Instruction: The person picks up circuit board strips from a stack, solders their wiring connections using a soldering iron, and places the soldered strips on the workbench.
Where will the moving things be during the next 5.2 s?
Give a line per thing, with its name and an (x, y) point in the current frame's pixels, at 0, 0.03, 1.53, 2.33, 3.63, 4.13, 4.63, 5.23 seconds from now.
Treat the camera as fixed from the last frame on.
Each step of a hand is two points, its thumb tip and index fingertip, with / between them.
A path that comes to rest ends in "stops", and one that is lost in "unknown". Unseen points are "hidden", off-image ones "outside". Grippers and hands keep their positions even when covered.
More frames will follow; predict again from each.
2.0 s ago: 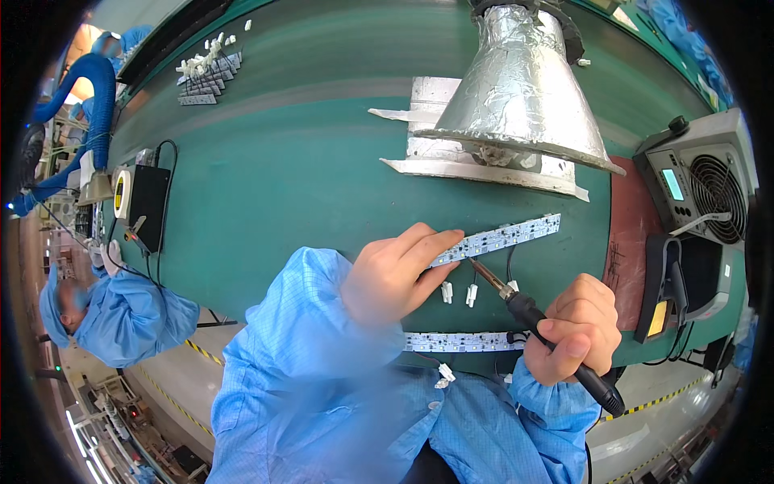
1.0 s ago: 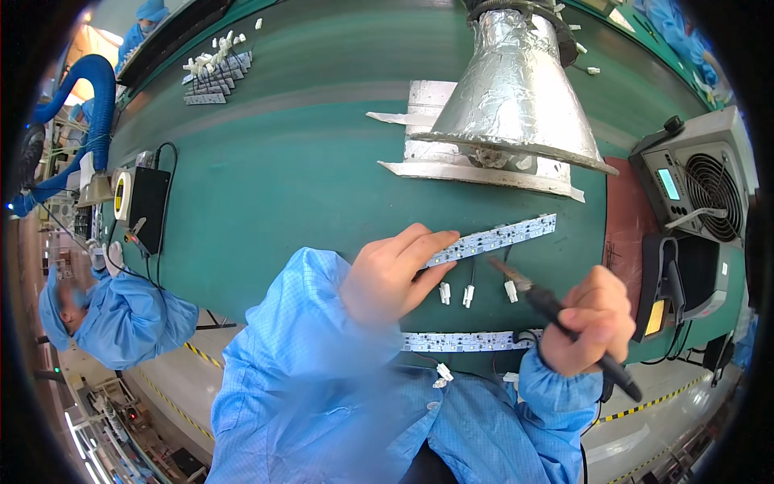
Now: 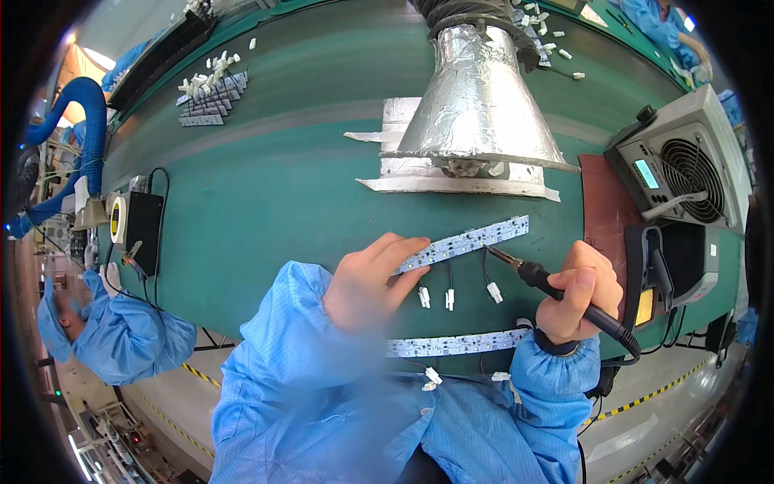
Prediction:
black soldering iron: (554, 287) (554, 287) (595, 263) (624, 258) (585, 331) (584, 327) (611, 348) (595, 356)
circuit board strip with white connectors: (460, 244) (460, 244) (465, 238) (464, 237) hidden (533, 37) stops
left hand: (421, 270)/(423, 242) (421, 270)/(423, 242) (416, 267)/(418, 238) (413, 268)/(413, 239) (489, 44)/(490, 41) (354, 103)/(353, 89) (644, 126)/(630, 121) (593, 53)/(582, 46)
right hand: (584, 269)/(563, 282) (583, 269)/(563, 282) (619, 233)/(594, 249) (658, 241)/(629, 254) (600, 339)/(582, 327) (595, 324)/(581, 315) (605, 354)/(610, 347) (565, 358)/(588, 362)

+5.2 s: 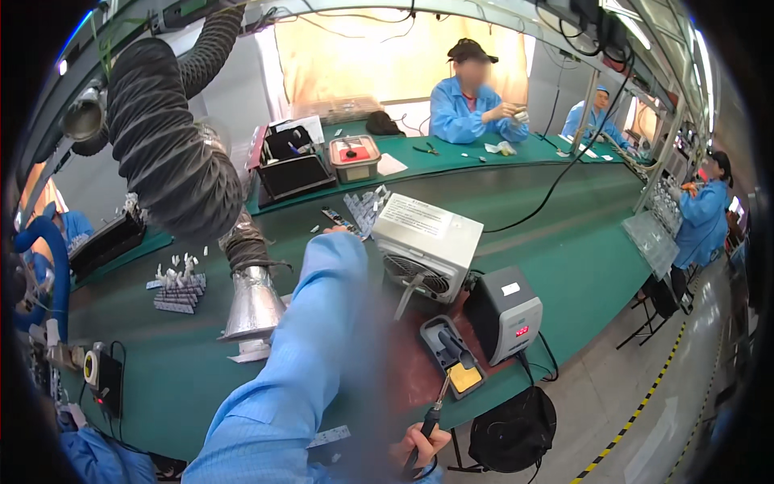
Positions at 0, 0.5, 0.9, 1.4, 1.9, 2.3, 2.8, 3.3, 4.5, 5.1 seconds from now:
black soldering iron: (428, 426) (429, 424) (431, 423) (426, 422) (427, 420) (430, 420) (430, 414) (421, 418) (283, 408) hidden
circuit board strip with white connectors: (340, 221) (344, 216) (360, 207) hidden hidden hidden hidden hidden hidden hidden
circuit board strip with white connectors: (324, 437) (324, 437) (324, 437) (324, 437) (323, 434) (322, 432) (320, 429) (299, 391) (296, 382) (297, 382)
left hand: (376, 212)/(370, 210) (368, 233)/(353, 222) (377, 232)/(373, 215) (378, 233)/(381, 227) (365, 273)/(367, 265) (345, 393)/(351, 378) (298, 441)/(295, 421) (282, 405)/(283, 387) (273, 404)/(276, 383) (273, 404)/(277, 385)
right hand: (401, 436)/(416, 431) (408, 435)/(411, 427) (412, 433)/(416, 427) (408, 431)/(411, 423) (413, 428)/(418, 421) (419, 421)/(424, 416) (420, 417)/(426, 411) (435, 433)/(433, 419) (279, 404)/(295, 409) unknown

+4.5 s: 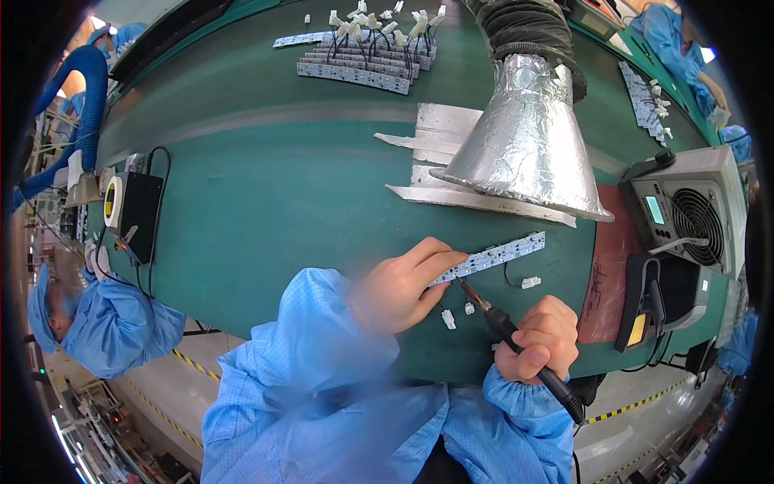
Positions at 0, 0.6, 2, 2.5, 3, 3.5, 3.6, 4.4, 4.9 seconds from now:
black soldering iron: (518, 341) hidden (562, 316) (600, 299) (598, 297) (598, 297) (598, 297) (607, 290) (608, 290)
circuit board strip with white connectors: (486, 259) (486, 259) (488, 258) (489, 259) (494, 257) (497, 256) (497, 257) (367, 254) (288, 177)
left hand: (441, 285)/(464, 258) (440, 285)/(463, 260) (440, 286)/(459, 260) (440, 287)/(457, 260) (437, 287)/(454, 260) (437, 287)/(454, 262) (437, 288)/(454, 263) (329, 294)/(329, 262) (291, 221)/(281, 200)

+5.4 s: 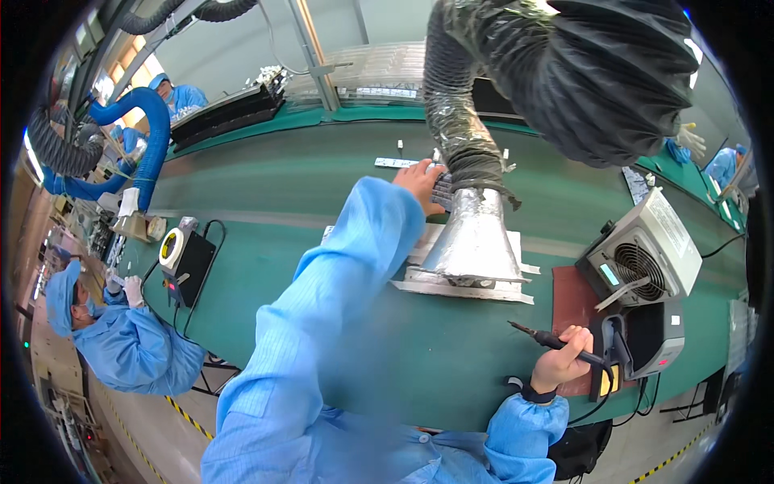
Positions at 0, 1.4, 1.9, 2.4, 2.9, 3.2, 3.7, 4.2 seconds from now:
black soldering iron: (559, 345) (561, 344) (566, 344) (568, 341) (567, 342) (567, 342) (568, 344) (576, 345)
stack of wired circuit board strips: (444, 190) (439, 180) (334, 187) (381, 360) (382, 355) (381, 356) (398, 336) (405, 329)
left hand: (439, 207)/(437, 167) (441, 204)/(434, 169) (317, 224)/(313, 176) (347, 384)/(362, 347) (335, 372)/(331, 341) (371, 382)/(339, 355) (382, 353)/(364, 312) (428, 346)/(382, 301)
right hand: (588, 331)/(569, 345) (584, 326)/(566, 341) (593, 327)/(574, 340) (601, 328)/(580, 339) (600, 328)/(581, 341) (604, 328)/(582, 341) (604, 331)/(582, 344) (611, 341)/(587, 343)

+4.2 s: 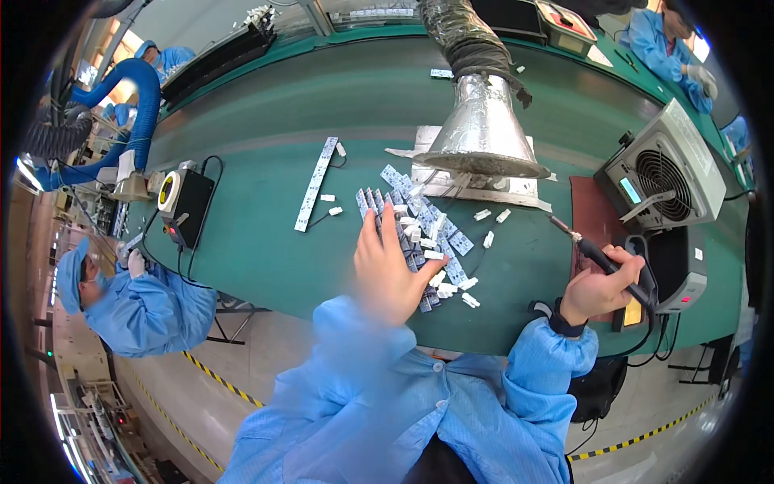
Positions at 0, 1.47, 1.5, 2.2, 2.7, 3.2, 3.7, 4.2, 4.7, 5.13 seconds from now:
black soldering iron: (600, 259) (591, 286) (591, 286) (598, 296) (594, 296) (597, 299) (598, 291) (600, 289) (605, 286) (507, 265)
stack of wired circuit board strips: (411, 240) (390, 247) (395, 248) (453, 283) stops
circuit board strip with white connectors: (443, 74) (443, 74) (443, 74) (443, 74) (443, 74) (439, 57) (256, 66) (465, 213) (443, 203) (441, 196)
left hand: (437, 256)/(383, 206) (406, 292)/(383, 238) (407, 297)/(390, 241) (396, 289)/(441, 238) (429, 102)/(430, 87) (427, 68)/(427, 55) (246, 36)/(267, 12) (440, 229)/(457, 201) (418, 240)/(425, 221) (424, 245)/(430, 216)
right hand: (637, 258)/(611, 258) (627, 295)/(602, 292) (628, 296)/(603, 292) (630, 307)/(611, 299) (627, 306)/(606, 302) (629, 309)/(611, 305) (632, 302)/(612, 292) (634, 298)/(616, 290) (647, 297)/(619, 297) (527, 264)/(513, 265)

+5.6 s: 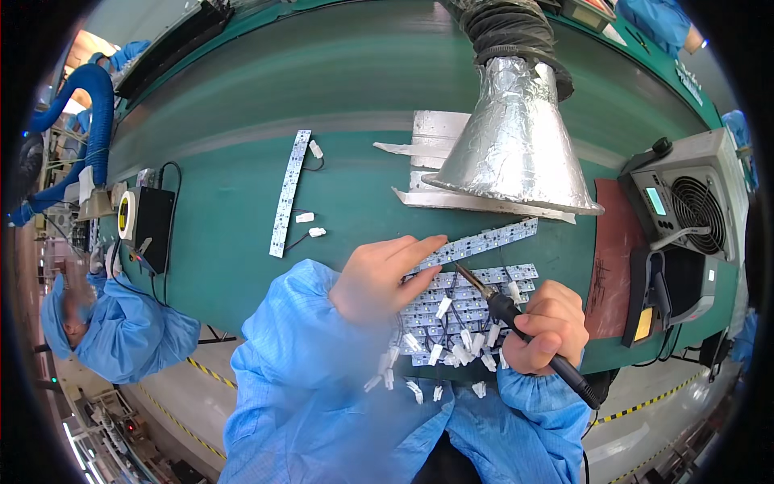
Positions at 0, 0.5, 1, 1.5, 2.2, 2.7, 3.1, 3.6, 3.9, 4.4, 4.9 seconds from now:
black soldering iron: (522, 327) (519, 325) (519, 322) (578, 292) (563, 291) (561, 290) (569, 289) (596, 273) (591, 275) stops
left hand: (433, 269)/(442, 239) (432, 271)/(442, 241) (433, 272)/(443, 240) (430, 271)/(436, 237) (428, 271)/(435, 239) (428, 272)/(435, 240) (430, 271)/(436, 238) (416, 268)/(424, 237) stops
right hand: (549, 335)/(528, 320) (544, 329)/(524, 315) (541, 327)/(524, 316) (615, 289)/(586, 294) (590, 281)/(569, 284) (588, 277)/(566, 283) (599, 277)/(574, 282) (631, 259)/(603, 270) (620, 257)/(593, 263) (617, 254)/(589, 260) (615, 253)/(588, 263)

